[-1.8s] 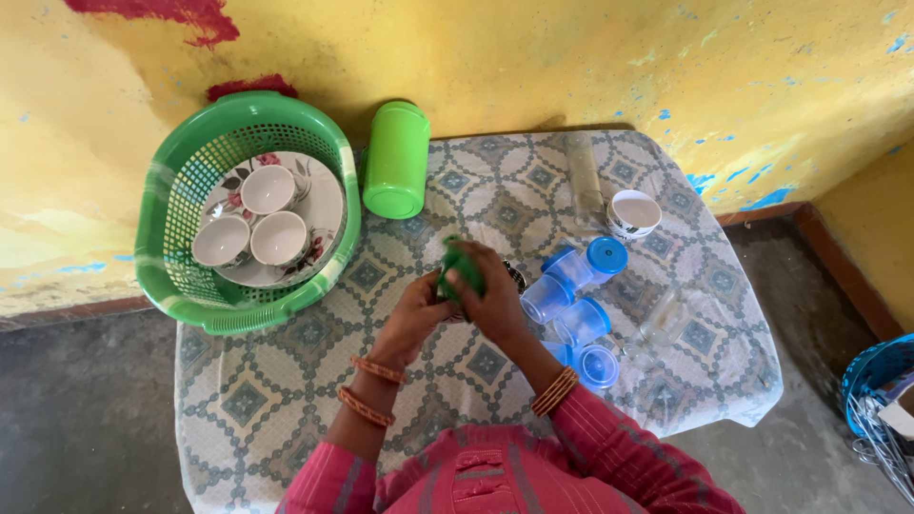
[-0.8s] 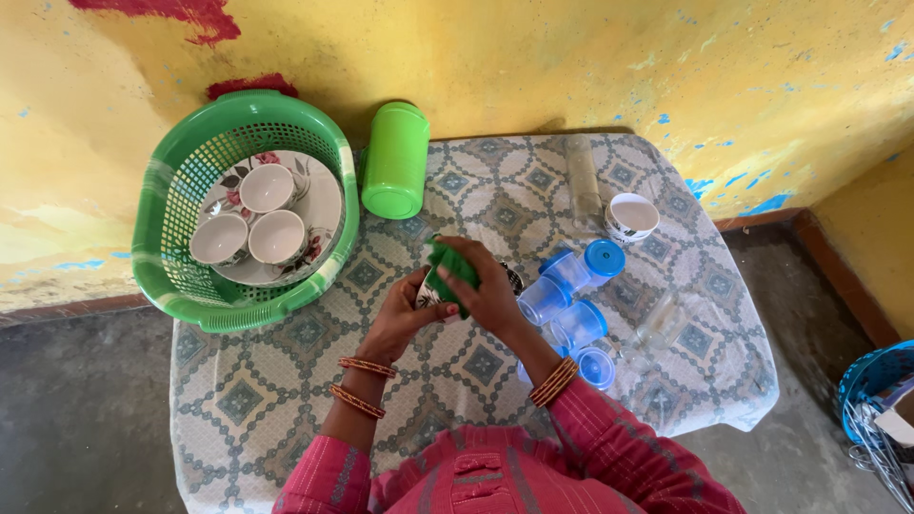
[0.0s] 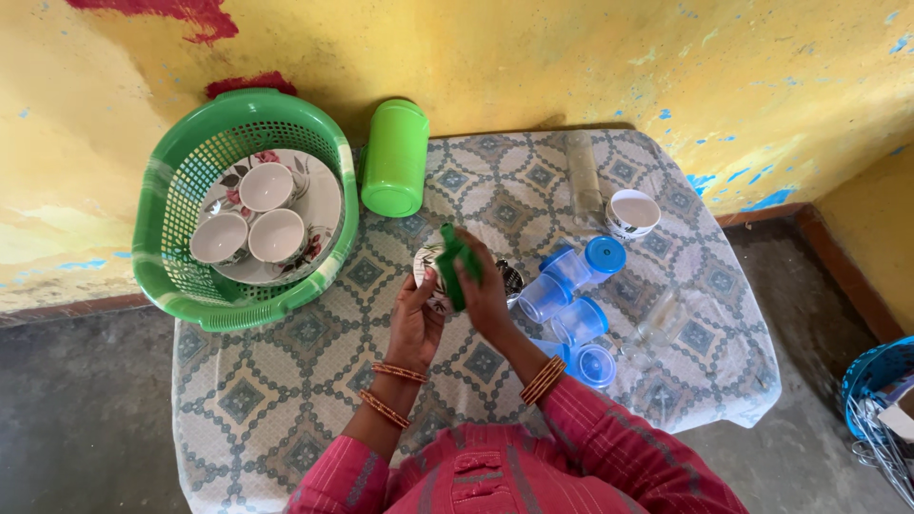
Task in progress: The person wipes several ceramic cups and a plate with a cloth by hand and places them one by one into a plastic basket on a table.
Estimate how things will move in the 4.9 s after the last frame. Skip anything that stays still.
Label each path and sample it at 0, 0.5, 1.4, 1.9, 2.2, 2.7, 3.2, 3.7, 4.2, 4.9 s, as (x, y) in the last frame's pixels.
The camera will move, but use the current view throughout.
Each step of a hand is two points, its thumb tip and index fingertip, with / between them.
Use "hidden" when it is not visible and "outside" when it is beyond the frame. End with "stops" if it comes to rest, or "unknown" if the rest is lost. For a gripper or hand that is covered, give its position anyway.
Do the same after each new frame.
green cloth: (456, 264) (479, 233) (434, 282) (433, 301) (452, 283) (424, 273) (460, 270) (462, 274) (453, 268) (438, 305)
white ceramic cup with leaf pattern: (436, 273) (448, 268) (416, 281) (430, 286) (430, 279) (422, 295) (442, 294) (443, 286) (435, 279) (441, 292)
left hand: (427, 270)/(432, 261) (426, 264)/(437, 259) (383, 251)/(422, 263) (413, 250)/(438, 268) (408, 245)/(433, 261) (389, 253)/(419, 251) (440, 271)/(446, 266) (471, 311)/(448, 262) (422, 266)/(422, 259) (418, 255)/(434, 267)
right hand: (464, 255)/(462, 230) (490, 238)/(469, 238) (445, 291)/(439, 273) (438, 312)/(430, 287) (445, 300)/(436, 285) (436, 300)/(428, 253) (462, 272)/(456, 250) (467, 273)/(460, 249) (451, 286)/(465, 253) (449, 316)/(431, 283)

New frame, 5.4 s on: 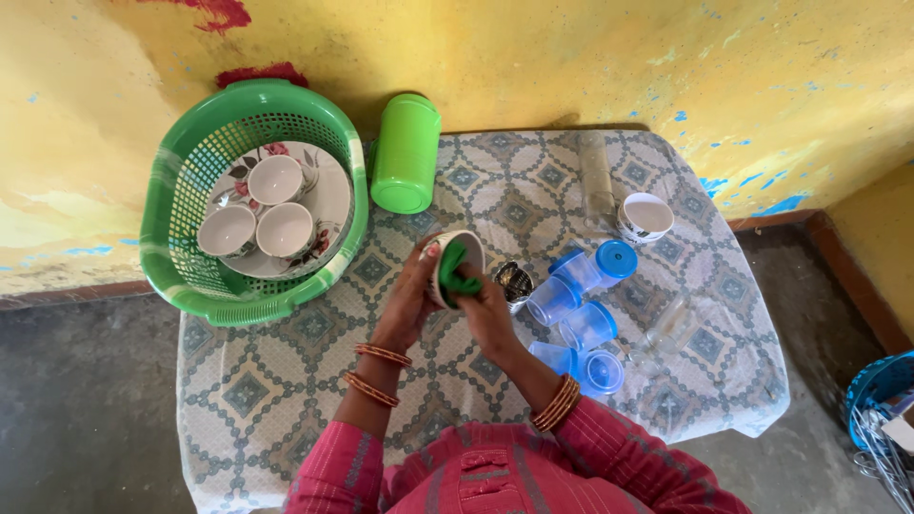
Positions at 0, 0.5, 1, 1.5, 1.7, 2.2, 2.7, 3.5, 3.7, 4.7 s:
green cloth: (456, 271) (445, 299) (462, 284) (469, 287) (463, 284) (491, 276) (474, 272) (491, 277) (486, 263) (468, 283)
white ceramic cup with leaf pattern: (454, 268) (450, 274) (462, 261) (473, 261) (470, 258) (472, 267) (471, 274) (470, 282) (464, 275) (460, 285)
left hand: (430, 246)/(443, 235) (419, 241)/(440, 253) (429, 254)/(451, 245) (444, 251)/(473, 264) (431, 258)/(465, 256) (455, 260)/(465, 234) (445, 251)/(476, 262) (459, 257)/(468, 253) (467, 267)/(460, 253) (443, 255)/(465, 277)
right hand: (452, 289)/(444, 272) (438, 306)/(439, 287) (458, 284)/(453, 283) (461, 282)/(461, 282) (459, 292)/(461, 280) (494, 258)/(474, 254) (470, 276)/(463, 261) (470, 284)/(474, 258) (474, 274)/(477, 251) (463, 296)/(464, 270)

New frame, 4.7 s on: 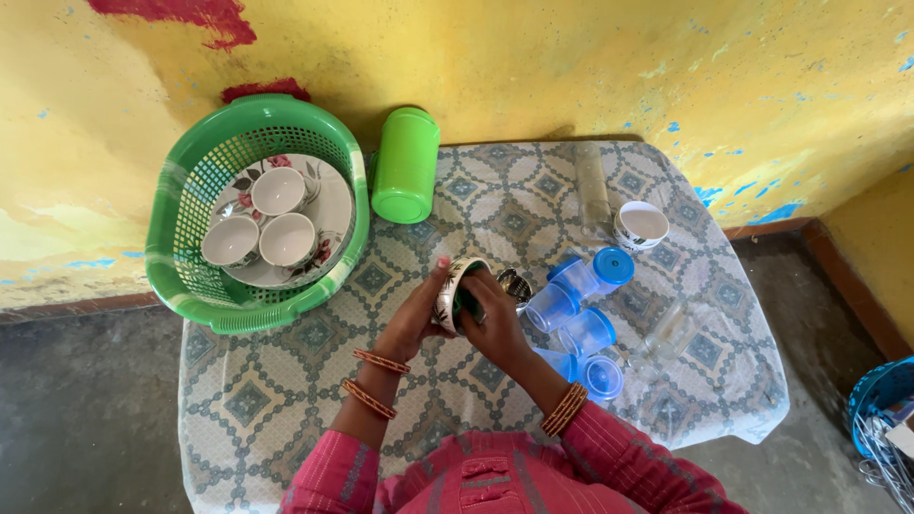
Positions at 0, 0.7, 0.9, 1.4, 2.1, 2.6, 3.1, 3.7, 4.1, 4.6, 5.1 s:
green cloth: (467, 293) (489, 276) (463, 290) (458, 303) (442, 322) (454, 311) (439, 302) (489, 288) (435, 283) (443, 284) (476, 269)
white ceramic cup with leaf pattern: (460, 294) (466, 290) (454, 295) (456, 300) (454, 305) (446, 290) (432, 277) (446, 306) (435, 304) (440, 299) (455, 286)
left hand: (442, 265)/(464, 286) (454, 281)/(455, 265) (437, 263)/(459, 271) (432, 265)/(461, 279) (438, 272)/(456, 283) (440, 272)/(448, 258) (403, 258)/(424, 259) (429, 284)/(435, 279) (414, 272)/(430, 276) (404, 266)/(438, 285) (471, 314)/(469, 296)
right hand: (462, 305)/(463, 280) (467, 288)/(468, 267) (463, 299)/(465, 270) (457, 309)/(456, 281) (445, 323)/(441, 299) (458, 303)/(447, 293) (428, 323)/(434, 292) (481, 307)/(470, 278) (438, 309)/(436, 269) (430, 309)/(429, 269) (480, 269)/(481, 247)

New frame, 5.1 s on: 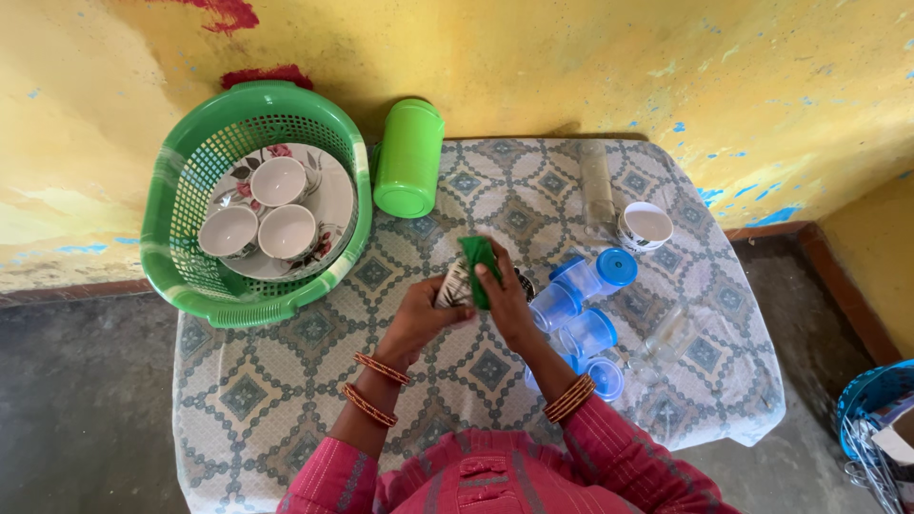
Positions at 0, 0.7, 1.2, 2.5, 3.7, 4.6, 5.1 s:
green cloth: (478, 267) (470, 276) (485, 266) (484, 260) (440, 301) (440, 316) (460, 289)
white ceramic cup with leaf pattern: (457, 284) (453, 288) (461, 284) (460, 287) (442, 308) (435, 304) (416, 283)
left hand: (473, 312)/(471, 295) (477, 313)/(470, 272) (482, 322)/(476, 282) (466, 301)/(466, 281) (426, 268)/(454, 285) (429, 267)/(446, 269) (395, 263)/(423, 262)
right hand: (483, 267)/(484, 245) (449, 299)/(467, 246) (482, 267)/(481, 249) (486, 259)/(479, 246) (448, 316)/(443, 298) (440, 317)/(437, 298) (474, 280)/(453, 277)

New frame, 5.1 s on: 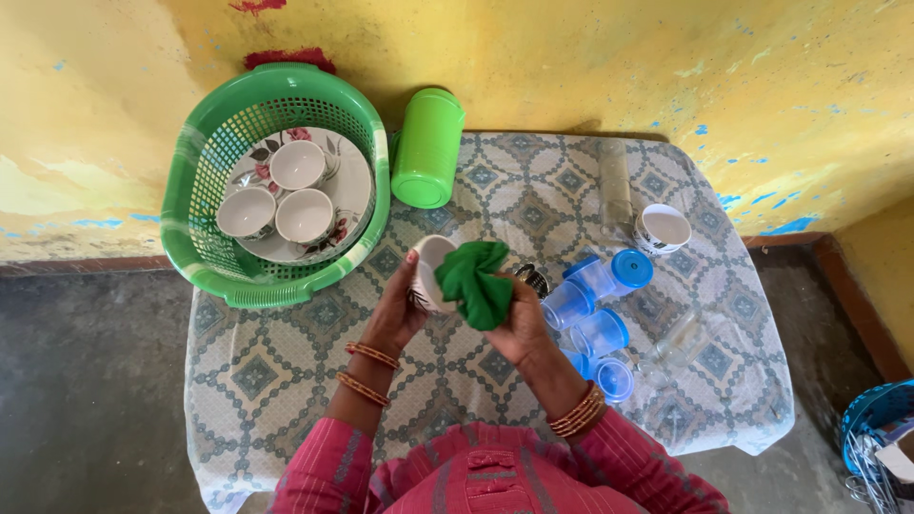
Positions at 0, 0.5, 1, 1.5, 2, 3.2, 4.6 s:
green cloth: (476, 281) (484, 316) (492, 327) (497, 335) (498, 332) (666, 246) (473, 245)
white ceramic cup with leaf pattern: (434, 273) (350, 192) (351, 174) (348, 186) (339, 186) (327, 174) (327, 174)
white ceramic cup with leaf pattern: (664, 227) (664, 227) (664, 227) (664, 227) (664, 227) (663, 223) (464, 282)
left hand: (413, 251)/(440, 252) (323, 165)/(326, 172) (320, 169)/(317, 164) (319, 177)/(316, 174) (309, 177)/(308, 174) (537, 288)/(534, 278) (443, 263)/(460, 261)
right hand: (491, 273)/(469, 269) (504, 304)/(486, 300) (511, 321)/(497, 319) (513, 330)/(498, 328) (513, 326)/(499, 325) (659, 245)/(672, 240) (478, 270)/(465, 239)

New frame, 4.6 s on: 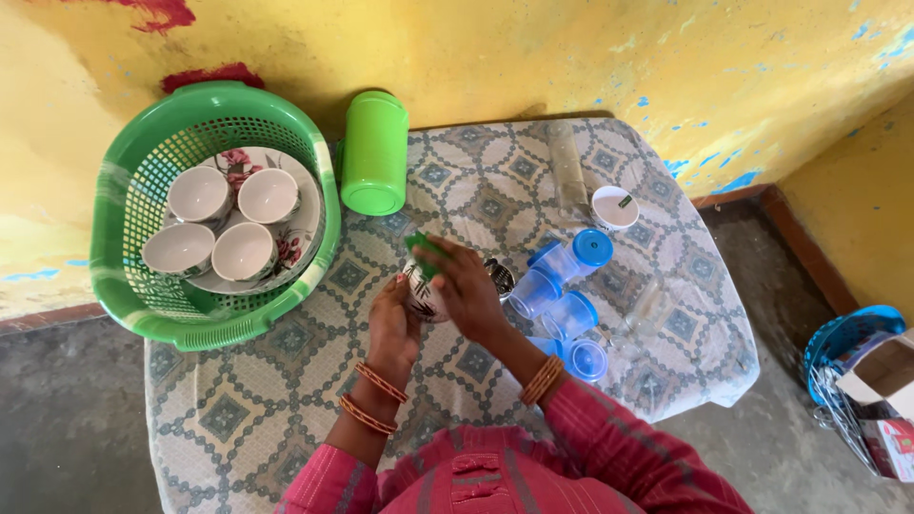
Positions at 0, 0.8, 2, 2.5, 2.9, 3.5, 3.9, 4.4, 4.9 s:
green cloth: (426, 254) (450, 244) (451, 269) (438, 278) (473, 255) (455, 251) (463, 278) (434, 297) (442, 313)
white ceramic cup with leaf pattern: (426, 290) (446, 282) (436, 293) (433, 298) (446, 282) (439, 288) (429, 285) (433, 305) (423, 298)
left hand: (402, 274)/(418, 270) (458, 314)/(458, 295) (455, 315)/(452, 288) (452, 328)/(453, 306) (441, 303)/(444, 283) (429, 291)/(437, 276) (394, 273)/(412, 269) (406, 276)/(436, 281) (415, 271)/(422, 273)
right hand: (433, 279)/(418, 249) (448, 243)/(437, 224) (444, 287)/(450, 246) (428, 303)/(430, 261) (485, 256)/(458, 254) (468, 272)/(457, 246) (471, 267)/(470, 262) (426, 310)/(434, 297) (443, 296)/(431, 300)

